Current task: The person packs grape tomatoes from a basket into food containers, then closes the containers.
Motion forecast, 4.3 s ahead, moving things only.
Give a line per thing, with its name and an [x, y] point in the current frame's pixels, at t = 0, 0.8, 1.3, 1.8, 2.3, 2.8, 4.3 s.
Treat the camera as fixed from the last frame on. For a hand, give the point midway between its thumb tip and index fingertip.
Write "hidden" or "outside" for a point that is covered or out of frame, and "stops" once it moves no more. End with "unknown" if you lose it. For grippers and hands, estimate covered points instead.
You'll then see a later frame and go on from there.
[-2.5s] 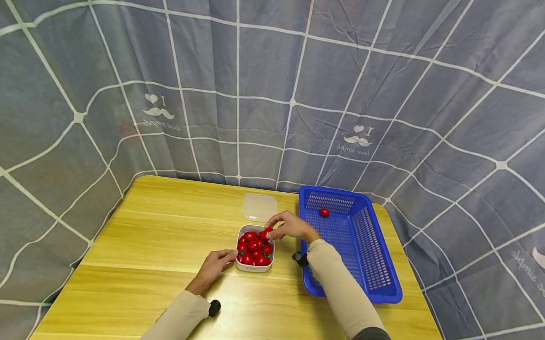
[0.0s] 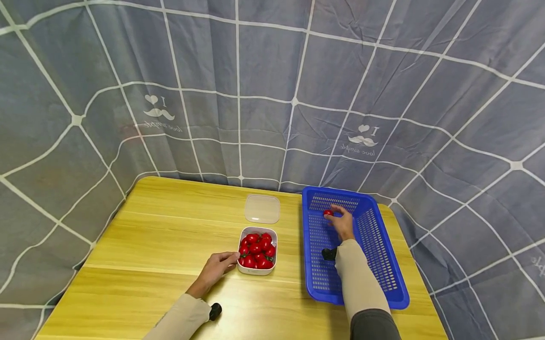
red grape tomato: [328, 213] [325, 218] [324, 220] [320, 216] [318, 212] [314, 210] [273, 231]
right hand: [326, 212] [318, 220] [318, 223] [315, 219] [314, 214] [309, 212] [267, 235]

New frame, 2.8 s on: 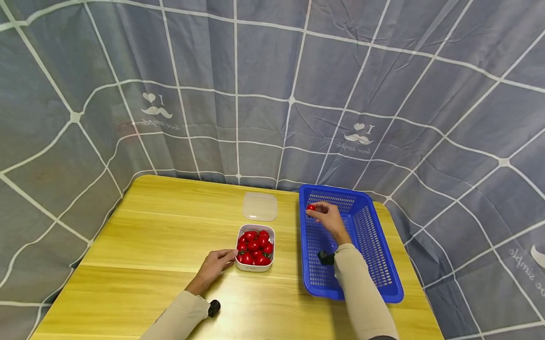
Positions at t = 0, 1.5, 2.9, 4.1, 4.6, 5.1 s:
red grape tomato: [311, 208] [271, 228] [256, 245] stops
right hand: [306, 209] [265, 232] [252, 250] [268, 220] [268, 209] [271, 207]

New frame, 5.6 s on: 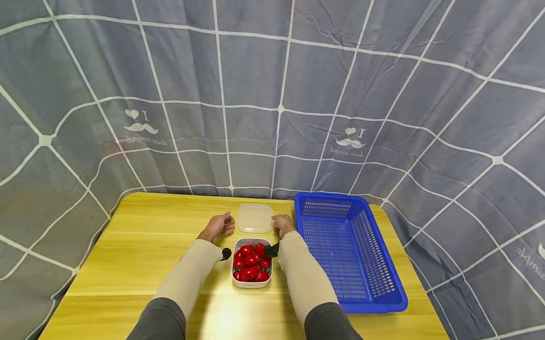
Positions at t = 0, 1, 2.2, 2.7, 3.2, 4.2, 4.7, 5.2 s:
translucent plastic lid: [255, 218] [252, 222] [251, 214] [251, 212] [253, 215] [253, 235] [252, 246] [252, 255]
left hand: [230, 216] [231, 222] [228, 215] [228, 213] [227, 216] [229, 226] [229, 236] [230, 246]
right hand: [272, 219] [269, 226] [265, 216] [268, 214] [271, 212] [272, 228] [271, 239] [270, 248]

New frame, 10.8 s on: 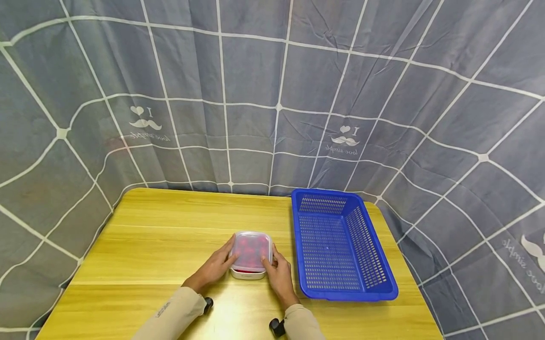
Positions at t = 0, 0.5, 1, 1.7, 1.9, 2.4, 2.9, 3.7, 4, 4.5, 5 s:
right hand: [265, 250] [264, 249] [264, 248] [265, 245] [266, 242] [267, 237] [270, 238] [266, 236] [265, 236] [263, 238] [263, 240]

